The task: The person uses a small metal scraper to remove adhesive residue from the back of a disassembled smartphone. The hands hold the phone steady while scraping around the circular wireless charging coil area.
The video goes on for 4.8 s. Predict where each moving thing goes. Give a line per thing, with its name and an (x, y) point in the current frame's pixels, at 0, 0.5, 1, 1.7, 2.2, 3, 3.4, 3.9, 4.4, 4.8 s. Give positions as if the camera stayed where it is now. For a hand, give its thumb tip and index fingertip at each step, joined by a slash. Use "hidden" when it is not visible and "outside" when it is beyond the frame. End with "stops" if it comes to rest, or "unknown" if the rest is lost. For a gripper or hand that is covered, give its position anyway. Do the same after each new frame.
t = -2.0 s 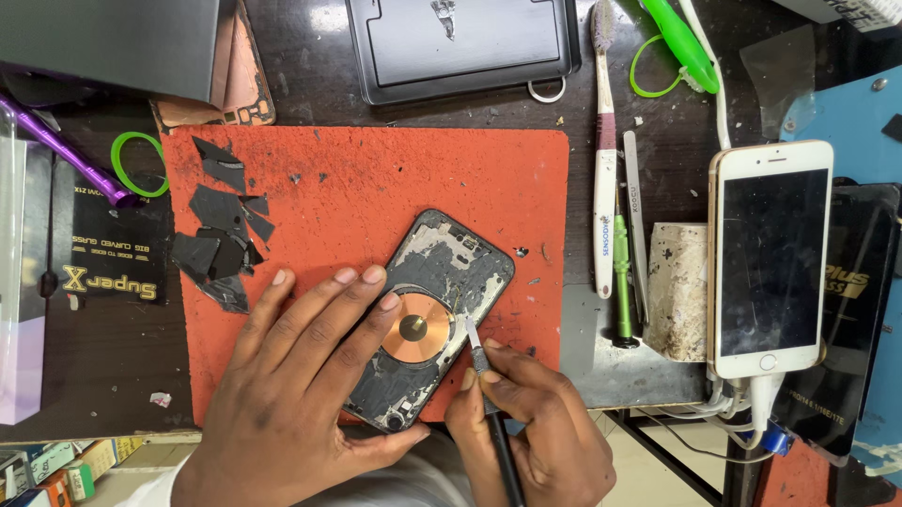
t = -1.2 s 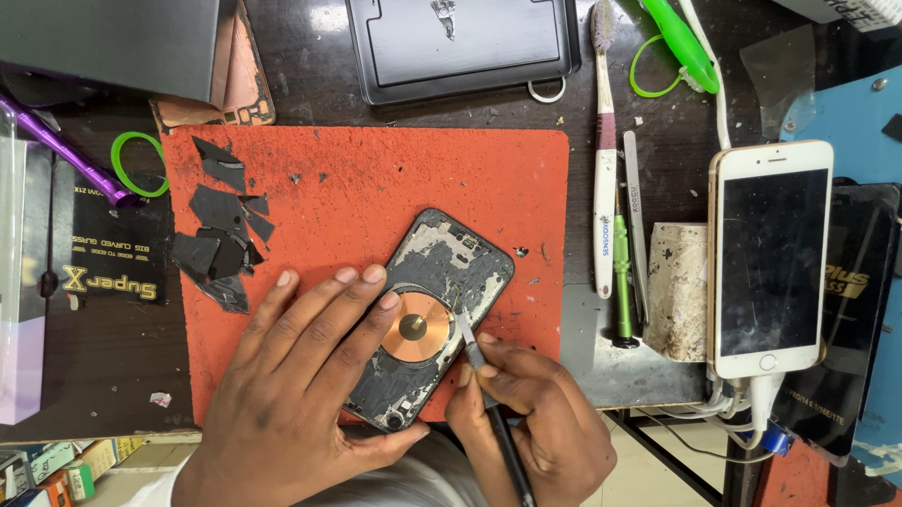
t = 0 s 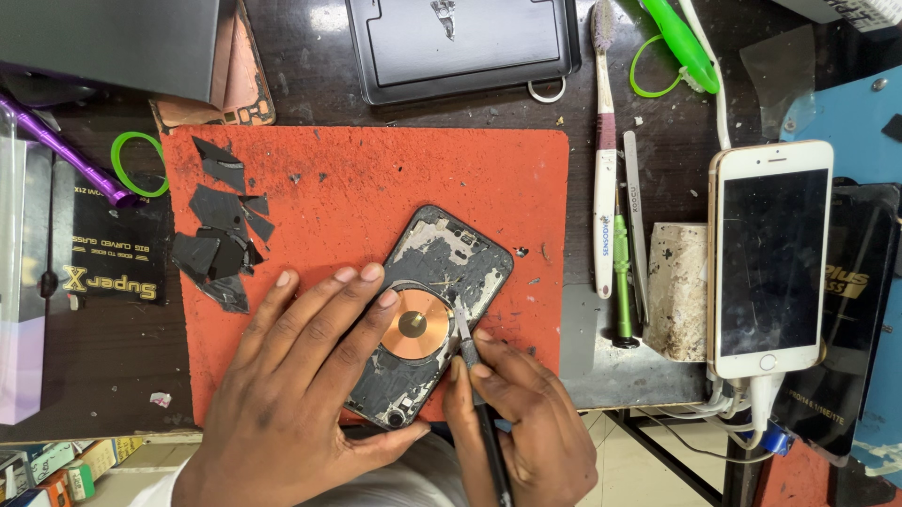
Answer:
disassembled black smartphone with copper coil: (419, 317) (419, 317) (419, 318) (418, 316) (419, 317) (392, 313) stops
black-handled metal scraper: (483, 414) (488, 403) (505, 389) (492, 404) (479, 390) (478, 423) (466, 423) (455, 412) (475, 419) (487, 399)
left hand: (425, 432)/(385, 291) (422, 432)/(385, 292) (423, 432)/(388, 295) (424, 431)/(387, 292) (422, 431)/(386, 293) (390, 383)/(354, 282) (388, 384)/(358, 279) (389, 380)/(354, 279) (401, 366)/(360, 252) (403, 368)/(370, 254)
right hand: (449, 360)/(482, 375) (453, 346)/(490, 360) (467, 341)/(494, 348) (457, 348)/(487, 366) (455, 324)/(475, 342) (454, 379)/(473, 384) (448, 359)/(456, 376) (428, 357)/(454, 362) (454, 360)/(472, 377) (449, 344)/(473, 351)

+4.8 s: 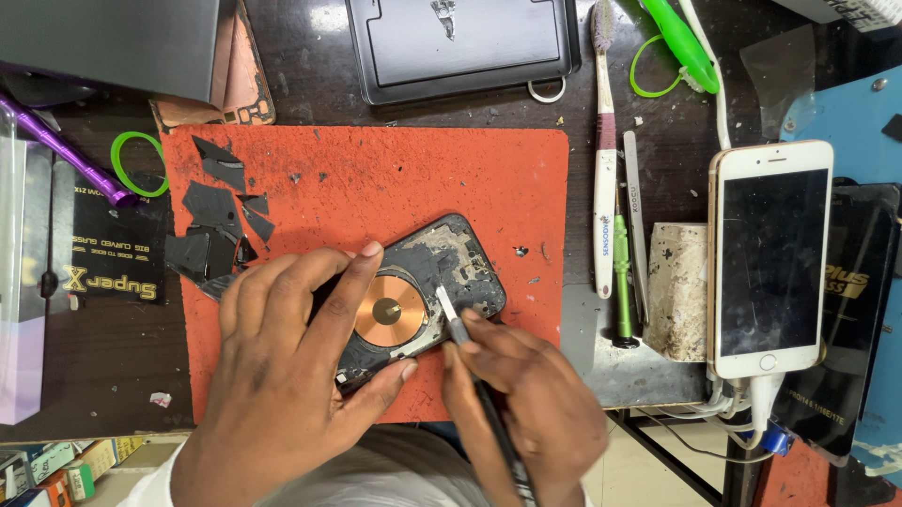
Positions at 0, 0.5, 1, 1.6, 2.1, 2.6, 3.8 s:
black-handled metal scraper: (485, 396) (486, 403) (489, 394) (465, 387) (470, 394) (468, 389) (468, 382)
right hand: (447, 341)/(471, 348) (447, 339)/(469, 355) (454, 337)/(479, 344) (442, 323)/(456, 333) (439, 330)/(463, 344) (432, 334)/(466, 347) (441, 333)/(456, 330)

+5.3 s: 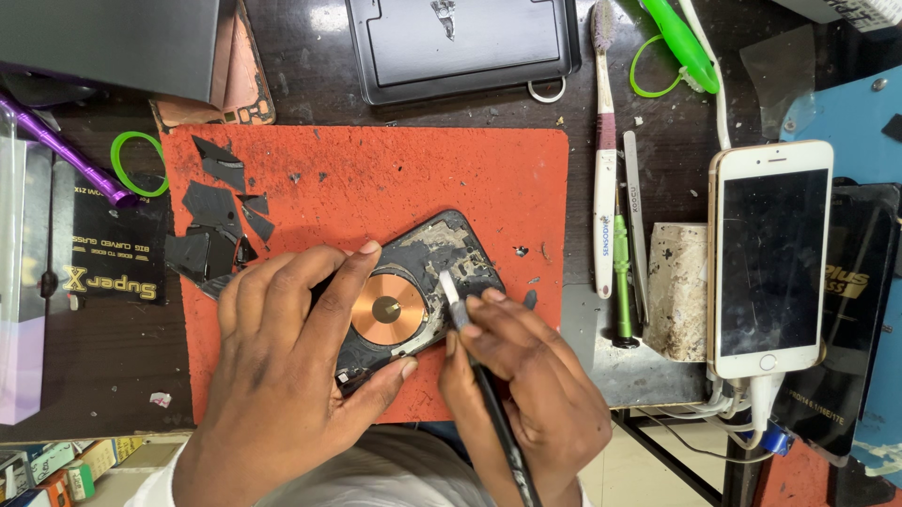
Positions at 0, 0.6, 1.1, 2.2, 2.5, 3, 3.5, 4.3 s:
left hand: (401, 367)/(367, 248) (402, 367)/(369, 251) (402, 367)/(369, 249) (402, 369)/(369, 252) (398, 374)/(372, 253) (395, 370)/(382, 249) (386, 363)/(389, 246) (396, 359)/(359, 249)
right hand: (449, 328)/(475, 330) (448, 340)/(467, 340) (450, 328)/(475, 337) (447, 330)/(468, 335) (451, 341)/(474, 340) (445, 336)/(470, 348) (442, 323)/(466, 338) (454, 338)/(476, 339)

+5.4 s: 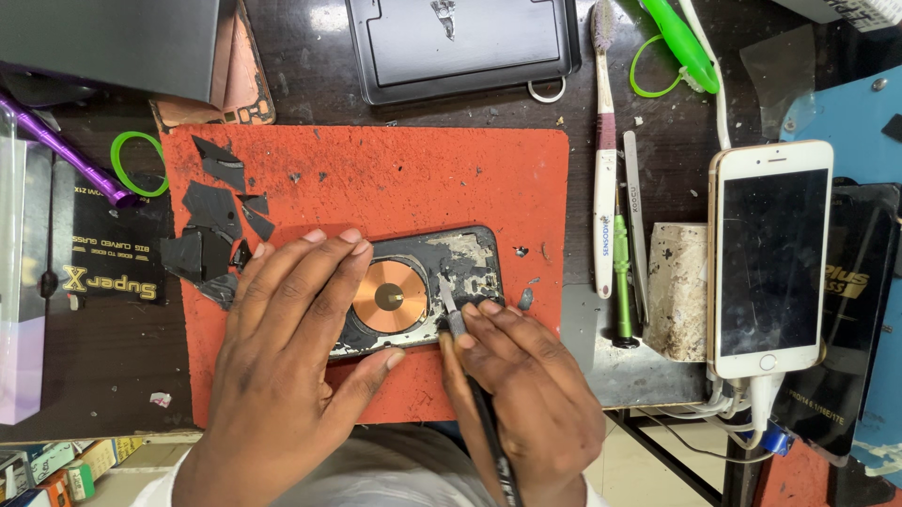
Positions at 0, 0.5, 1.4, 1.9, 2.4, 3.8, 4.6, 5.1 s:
black-handled metal scraper: (476, 390) (489, 404) (484, 406) (468, 406) (477, 398) (462, 380) (468, 404) (472, 374)
right hand: (450, 332)/(469, 346) (452, 344)/(474, 354) (447, 352)/(471, 358) (445, 330)/(455, 354) (438, 340)/(464, 347) (437, 320)/(458, 334) (443, 363)/(457, 354) (450, 326)/(465, 315)

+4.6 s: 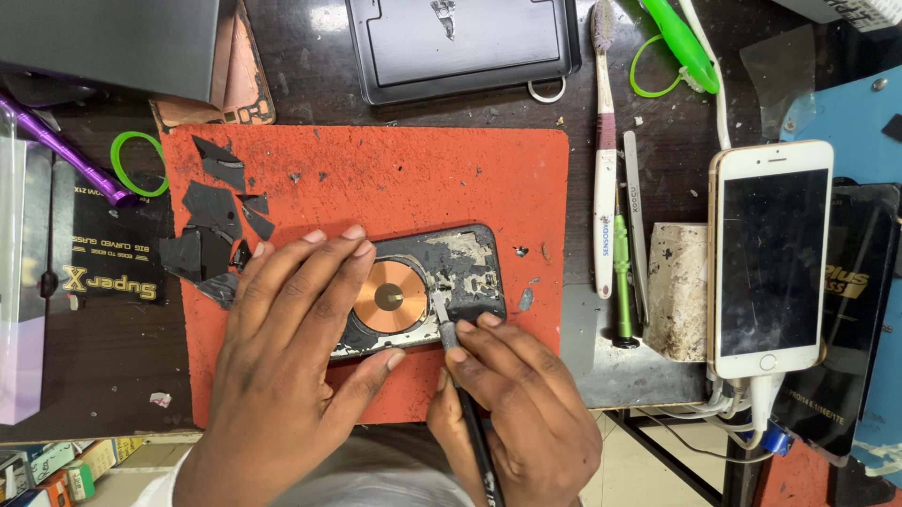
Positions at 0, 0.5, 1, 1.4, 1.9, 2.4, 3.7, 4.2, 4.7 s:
black-handled metal scraper: (468, 404) (472, 374) (476, 388) (465, 384) (481, 381) (477, 381) (462, 370) (483, 384) (475, 426)
left hand: (395, 355)/(362, 246) (395, 353)/(364, 249) (396, 354)/(364, 251) (397, 354)/(366, 250) (396, 356)/(365, 252) (408, 352)/(382, 239) (409, 352)/(380, 244) stops
right hand: (443, 363)/(457, 353) (450, 326)/(465, 315) (456, 341)/(470, 340) (448, 315)/(454, 330) (455, 333)/(475, 331) (452, 328)/(469, 326) (451, 302)/(465, 307) (454, 334)/(473, 328) (441, 362)/(459, 358)

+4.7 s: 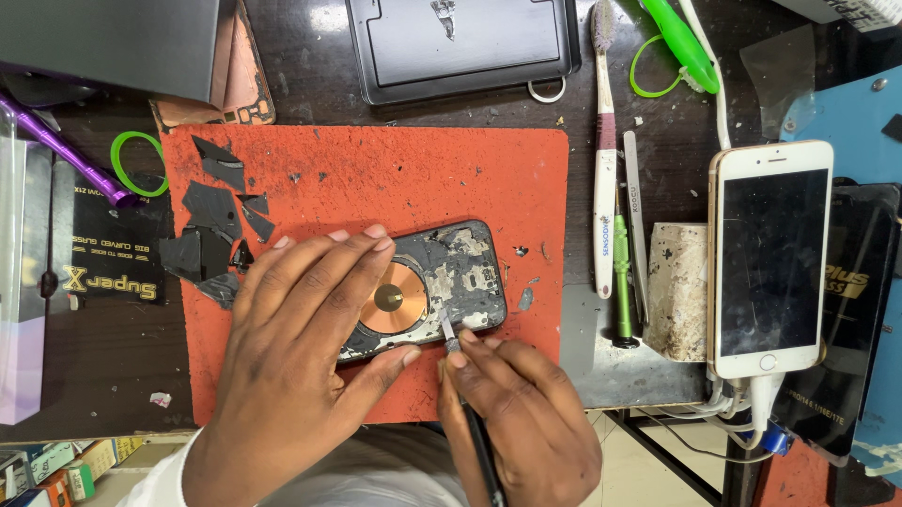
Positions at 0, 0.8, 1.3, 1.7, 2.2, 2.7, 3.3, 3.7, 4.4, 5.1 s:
black-handled metal scraper: (476, 424) (476, 413) (461, 404) (461, 402) (471, 413) (471, 413) (456, 414) (466, 414) (463, 426) (466, 404)
right hand: (443, 360)/(461, 356) (440, 358)/(458, 357) (434, 342)/(451, 340) (436, 338)/(451, 336) (438, 348)/(452, 347) (440, 348)/(453, 356) (430, 342)/(444, 341) (439, 353)/(454, 353) (436, 365)/(451, 373) (441, 348)/(456, 346)

